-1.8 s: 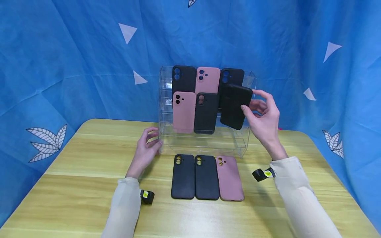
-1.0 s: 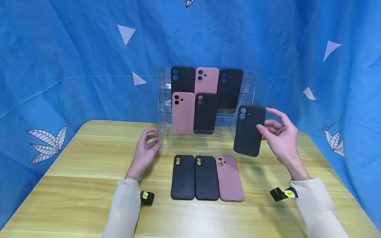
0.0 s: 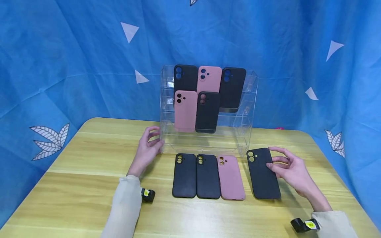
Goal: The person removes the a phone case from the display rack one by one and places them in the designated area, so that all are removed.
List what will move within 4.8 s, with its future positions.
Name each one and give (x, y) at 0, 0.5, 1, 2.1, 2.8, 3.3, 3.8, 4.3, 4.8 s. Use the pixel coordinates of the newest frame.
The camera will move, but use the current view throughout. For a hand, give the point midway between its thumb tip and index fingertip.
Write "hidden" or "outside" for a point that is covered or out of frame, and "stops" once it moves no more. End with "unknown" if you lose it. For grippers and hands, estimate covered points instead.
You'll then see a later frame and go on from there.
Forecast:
black phone case: (263, 173) (259, 180) (255, 181) (249, 180) stops
right hand: (267, 155) (262, 163) (258, 166) (252, 166) (256, 149) (250, 134) (241, 123) (232, 114) (226, 110)

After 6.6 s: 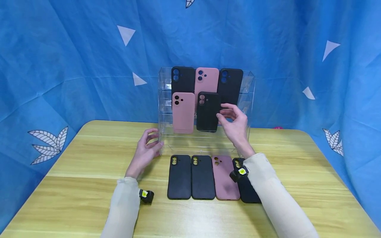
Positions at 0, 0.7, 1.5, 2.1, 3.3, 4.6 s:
black phone case: (208, 112) (214, 109) (222, 122) (231, 131) (257, 150) (275, 176)
right hand: (220, 110) (226, 106) (234, 117) (243, 123) (268, 141) (280, 163)

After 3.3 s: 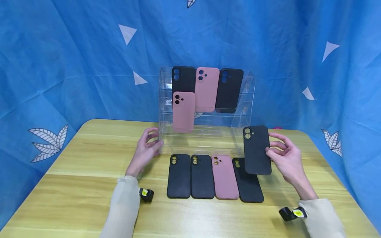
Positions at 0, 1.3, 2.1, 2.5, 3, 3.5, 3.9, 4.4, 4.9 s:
black phone case: (257, 150) (273, 174) (269, 178) stops
right hand: (268, 141) (279, 163) (275, 170) (274, 172) (275, 166) (270, 152) (264, 143) (254, 136) (243, 129)

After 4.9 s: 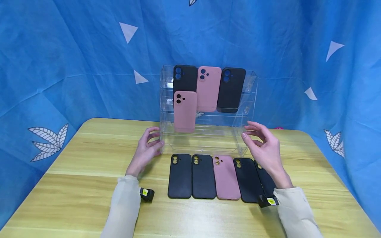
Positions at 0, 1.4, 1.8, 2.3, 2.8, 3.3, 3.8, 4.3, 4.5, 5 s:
pink phone case: (185, 112) (185, 112) (185, 112) (185, 112) (185, 112) (186, 112) (188, 110) (192, 106) (195, 106) (201, 113)
right hand: (245, 129) (214, 115) (208, 114) (201, 113) (197, 112) (196, 111) (199, 111) (205, 107) (207, 107) (213, 114)

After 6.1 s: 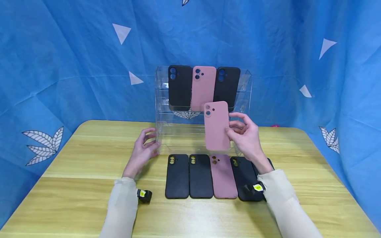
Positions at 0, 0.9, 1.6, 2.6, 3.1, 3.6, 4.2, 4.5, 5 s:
pink phone case: (217, 126) (246, 138) (269, 148) (290, 170) (293, 177) stops
right hand: (228, 122) (257, 133) (279, 143) (294, 161) (296, 169) (297, 170) (295, 170) (289, 158) (265, 137)

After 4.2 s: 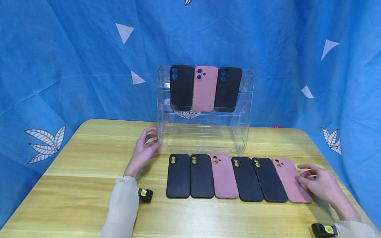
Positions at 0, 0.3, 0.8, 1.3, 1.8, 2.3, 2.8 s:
left hand: (161, 135) (161, 136) (161, 135) (158, 127) (157, 108) (165, 89) (173, 81)
right hand: (296, 170) (290, 159) (266, 137) (252, 121) (248, 116) stops

